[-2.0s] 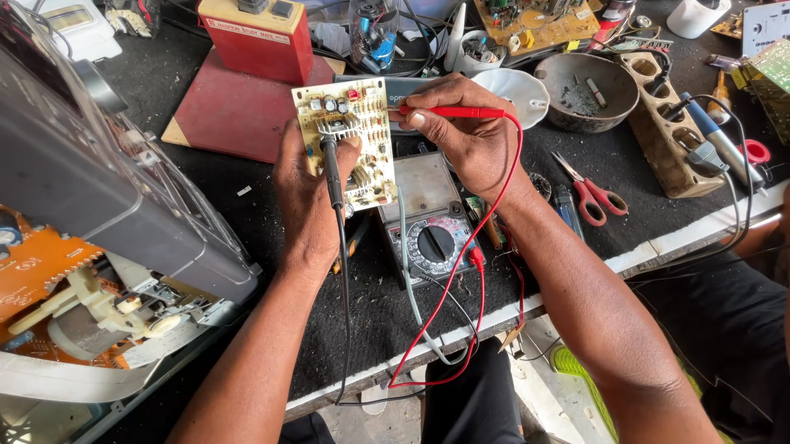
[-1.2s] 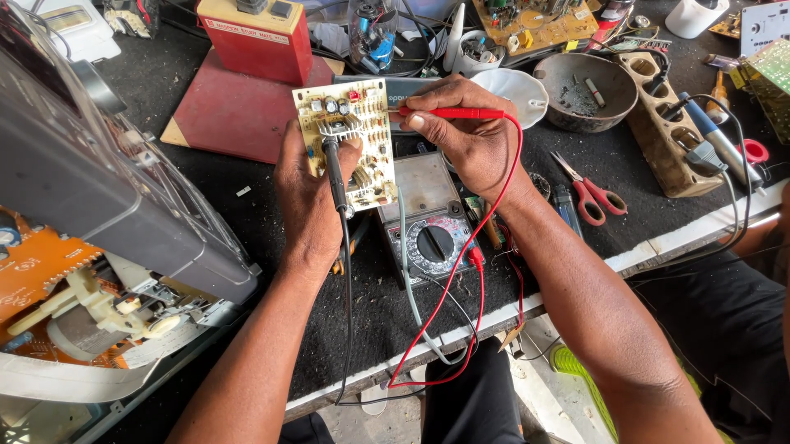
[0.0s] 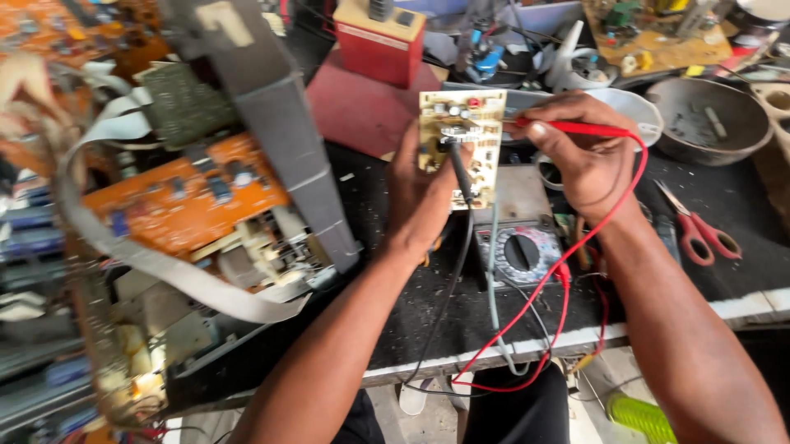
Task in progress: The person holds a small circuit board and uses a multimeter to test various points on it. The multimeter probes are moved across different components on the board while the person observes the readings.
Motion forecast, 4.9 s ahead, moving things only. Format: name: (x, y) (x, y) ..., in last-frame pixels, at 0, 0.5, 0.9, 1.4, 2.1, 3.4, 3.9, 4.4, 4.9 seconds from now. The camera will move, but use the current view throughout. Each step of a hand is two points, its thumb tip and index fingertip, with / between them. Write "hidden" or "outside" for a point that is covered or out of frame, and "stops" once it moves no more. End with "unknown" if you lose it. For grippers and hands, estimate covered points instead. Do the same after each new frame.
red multimeter probe: (575, 127) (575, 124) (594, 121) (568, 135) (561, 140) stops
left hand: (467, 145)/(453, 121) (473, 149)/(450, 125) (482, 149)/(459, 129) stops
right hand: (527, 124)/(530, 117) (536, 120)/(533, 115) (556, 112)/(551, 100) (522, 138)/(530, 119) (518, 141)/(525, 127) (518, 140)/(525, 126) (519, 140)/(526, 125) (513, 144)/(521, 129) (513, 143)/(522, 131)

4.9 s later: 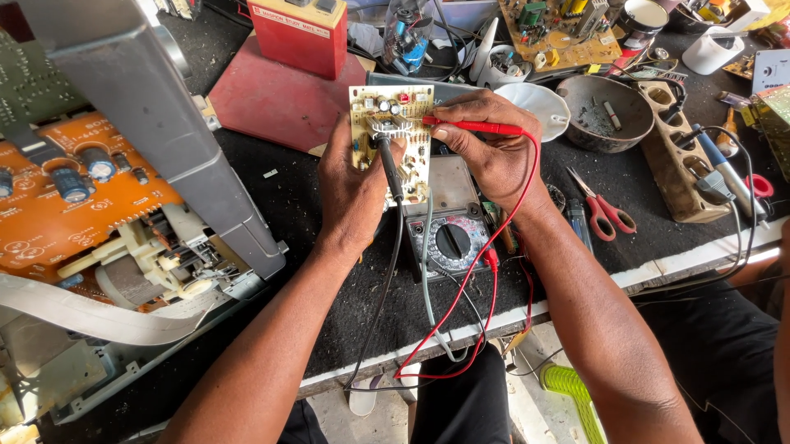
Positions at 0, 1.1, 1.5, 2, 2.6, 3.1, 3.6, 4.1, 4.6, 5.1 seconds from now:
red multimeter probe: (475, 127) (473, 128) (475, 128) (475, 128) (476, 128) (476, 127) (477, 128) (497, 117) stops
black multimeter probe: (390, 169) (392, 171) (393, 171) (395, 171) (395, 171) (396, 170) (396, 171) (380, 157) stops
right hand: (432, 128)/(440, 115) (431, 129)/(440, 114) (431, 129)/(440, 114) (431, 129)/(440, 114) (433, 129)/(441, 116) (432, 128)/(441, 114) (433, 128)/(442, 114) (464, 108)/(465, 104) (455, 115)/(454, 113) (456, 114)/(456, 117)

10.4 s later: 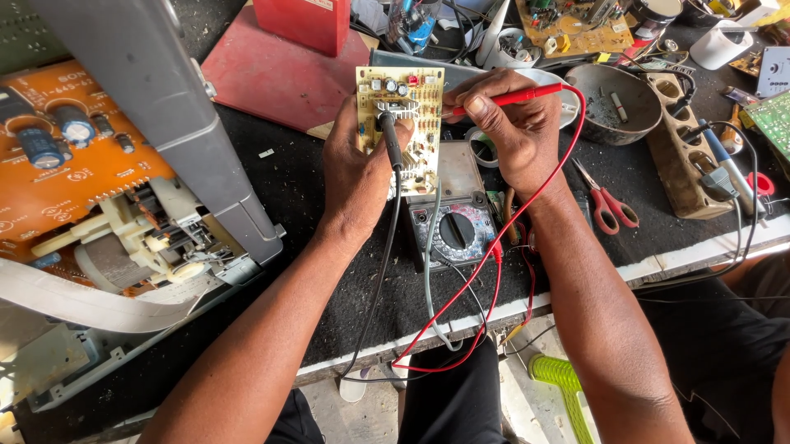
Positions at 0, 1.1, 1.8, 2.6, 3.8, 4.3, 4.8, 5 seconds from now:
right hand: (467, 102)/(463, 107) (462, 104)/(462, 106) (463, 102)/(463, 106) (462, 103)/(463, 105) (464, 102)/(463, 102) (464, 100)/(464, 103) (469, 99)/(464, 100) (480, 91)/(469, 94)

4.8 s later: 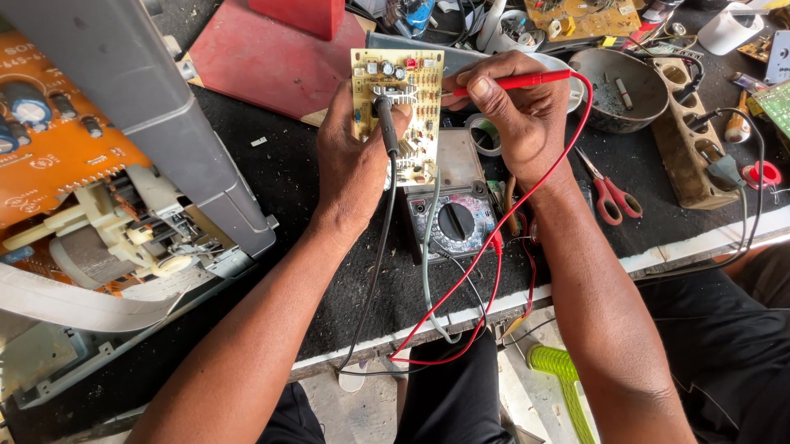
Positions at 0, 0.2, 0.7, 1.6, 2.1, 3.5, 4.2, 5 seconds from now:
right hand: (470, 82)/(464, 84) (481, 74)/(470, 78) (483, 72)/(471, 76) (474, 75)/(467, 74) (472, 78)/(466, 77) stops

